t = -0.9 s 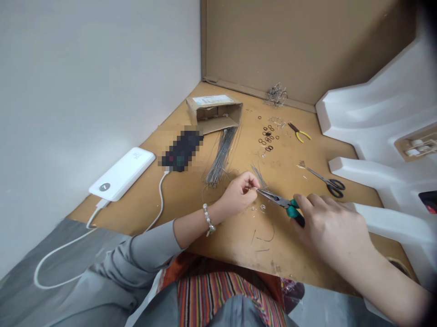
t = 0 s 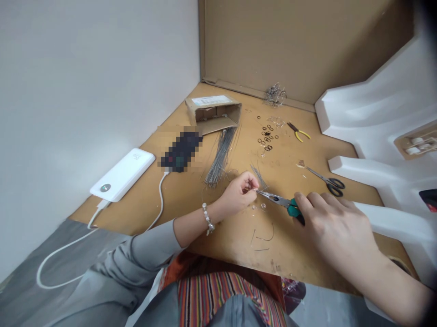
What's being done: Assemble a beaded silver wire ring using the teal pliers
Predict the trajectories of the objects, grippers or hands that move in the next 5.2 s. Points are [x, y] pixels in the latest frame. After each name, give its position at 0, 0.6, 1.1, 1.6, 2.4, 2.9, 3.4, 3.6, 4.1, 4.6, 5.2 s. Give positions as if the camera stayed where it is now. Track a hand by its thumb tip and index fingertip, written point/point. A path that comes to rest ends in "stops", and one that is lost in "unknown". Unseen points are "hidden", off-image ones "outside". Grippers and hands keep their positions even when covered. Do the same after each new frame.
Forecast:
teal-handled needle-nose pliers: [290, 205] [293, 201] [294, 200] [296, 196] [291, 197] [292, 200] [293, 200] [296, 202] [290, 202] stops
left hand: [255, 193]/[255, 188] [205, 166]/[193, 183] [228, 179]/[216, 188] [263, 195]/[262, 196] [259, 187]/[257, 191] [257, 187]/[259, 192] [258, 186]/[261, 192] [257, 185]/[260, 192] [258, 186]/[260, 193] [259, 187]/[257, 193] [256, 186]/[256, 194]
right hand: [303, 207]/[305, 211] [307, 206]/[312, 210] [310, 203]/[310, 208] [307, 200]/[312, 203] [298, 201]/[301, 200] [295, 203]/[300, 203] [299, 205]/[302, 203] [300, 207]/[303, 205] stops

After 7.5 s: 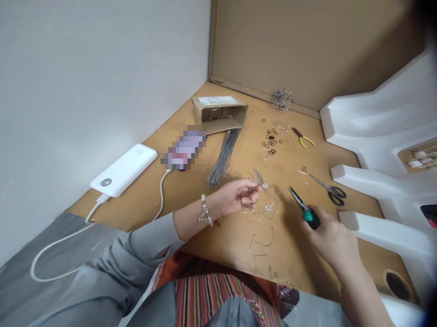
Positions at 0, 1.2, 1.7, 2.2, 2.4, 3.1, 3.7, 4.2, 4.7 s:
teal-handled needle-nose pliers: [307, 212] [288, 188] [303, 198] [306, 196] stops
beaded silver wire ring: [262, 203] [268, 221] [264, 199] [268, 194] [264, 190] [258, 199] [257, 205] [263, 200] [269, 199]
left hand: [257, 185]/[259, 191] [274, 208]/[267, 209] [263, 185]/[260, 192] [263, 183]/[261, 187] [262, 181]/[261, 184] [262, 180]/[260, 183] [262, 186]/[261, 190] [260, 189]/[258, 188] [261, 189]/[261, 191]
right hand: [304, 219]/[306, 210] [275, 202]/[275, 188] [300, 200]/[301, 192] [292, 193]/[289, 186] [272, 197]/[267, 194] [274, 199]/[267, 195] [267, 202]/[261, 197] [274, 194]/[269, 197] [281, 194]/[276, 196]

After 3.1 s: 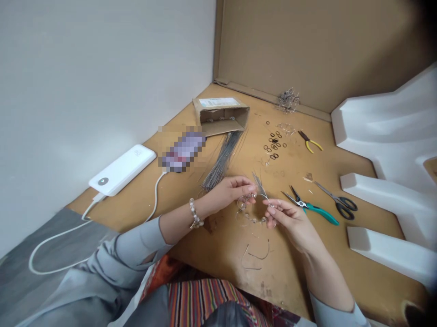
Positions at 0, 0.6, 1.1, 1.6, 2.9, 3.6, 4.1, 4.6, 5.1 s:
teal-handled needle-nose pliers: [306, 206] [306, 206] [306, 206] [306, 206] [304, 208] [294, 210] [304, 213] [287, 199] [273, 187]
beaded silver wire ring: [253, 208] [251, 214] [258, 209] [264, 208] [262, 202] [256, 204] [254, 209] [250, 203] [246, 193]
left hand: [257, 188]/[256, 190] [257, 194]/[256, 198] [255, 197]/[253, 195] [255, 197]/[255, 199] [252, 188]/[250, 190] [250, 187]/[248, 188] [248, 190]/[248, 192] [247, 189]/[246, 190] [244, 180]/[244, 184]
right hand: [269, 209]/[263, 203] [262, 211]/[257, 205] [270, 203]/[265, 206] [278, 203]/[273, 205] [300, 221]/[313, 204] [296, 220]/[296, 206] [312, 221]/[313, 208] unknown

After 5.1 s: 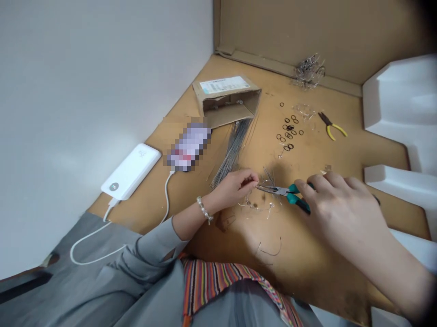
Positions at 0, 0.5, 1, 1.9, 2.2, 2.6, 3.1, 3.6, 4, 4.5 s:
teal-handled needle-nose pliers: [290, 193] [287, 190] [288, 197] [301, 205] [297, 212] [295, 213] [297, 213] [304, 214] [303, 213] [299, 214]
left hand: [256, 182]/[256, 185] [256, 180]/[255, 182] [258, 185]/[257, 189] [262, 189]/[260, 185] [260, 190]/[257, 193] [260, 187]/[258, 191] [261, 189]/[259, 193] [262, 190]/[259, 196] [262, 188]/[263, 193] [260, 187]/[260, 192]
right hand: [310, 197]/[306, 195] [306, 195]/[303, 194] [305, 202]/[302, 200] [308, 212]/[311, 207] [305, 218]/[303, 208] [299, 218]/[306, 208] [301, 218]/[308, 204] [312, 217]/[318, 204] [311, 216]/[319, 204] [309, 215]/[317, 209]

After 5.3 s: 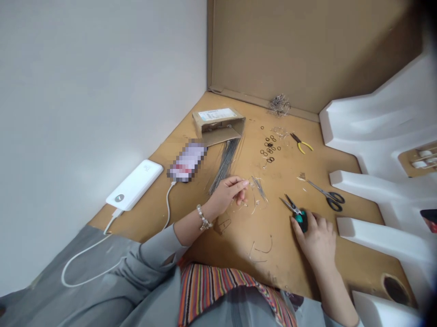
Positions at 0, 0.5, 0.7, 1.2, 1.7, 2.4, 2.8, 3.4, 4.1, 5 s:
beaded silver wire ring: [249, 197] [255, 201] [252, 206] [245, 219] [244, 215] [247, 220] [247, 218] [244, 218] stops
left hand: [249, 183]/[245, 190] [252, 188]/[253, 189] [254, 195]/[254, 192] [254, 201]/[244, 209] [250, 199]/[247, 203] [256, 197]/[255, 197] [252, 200]/[249, 203] [259, 197]/[255, 201] [260, 195]/[255, 198] [259, 195]/[254, 197]
right hand: [295, 218]/[306, 211] [262, 197]/[256, 189] [259, 202]/[252, 195] [276, 193]/[270, 195] [266, 182]/[265, 181] [263, 197]/[259, 196] [262, 199]/[260, 203] [260, 200]/[260, 201] [262, 195]/[260, 197] [266, 200]/[264, 200]

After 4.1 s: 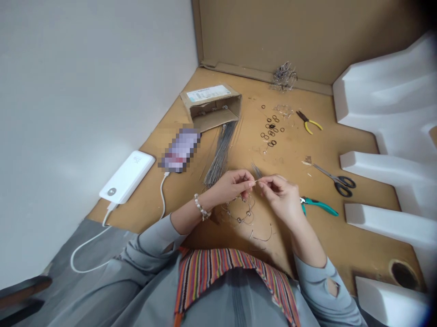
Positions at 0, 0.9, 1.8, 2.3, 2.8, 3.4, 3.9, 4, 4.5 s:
teal-handled needle-nose pliers: [305, 202] [305, 202] [302, 201] [291, 196] [291, 197] [292, 197] [296, 205] [296, 204] [294, 201]
left hand: [257, 184]/[252, 187] [256, 184]/[252, 186] [253, 184]/[248, 187] [253, 188]/[249, 190] [254, 189]/[248, 191] [255, 188]/[252, 192] [258, 194]/[255, 195] [256, 194]/[254, 194] [252, 188]/[245, 190]
right hand: [260, 183]/[258, 185] [264, 189]/[262, 189] [304, 206]/[305, 194] [301, 192]/[294, 184] [303, 191]/[295, 183] [311, 203]/[300, 199] [315, 210]/[318, 215] [316, 210]/[316, 214] [304, 205]/[294, 189]

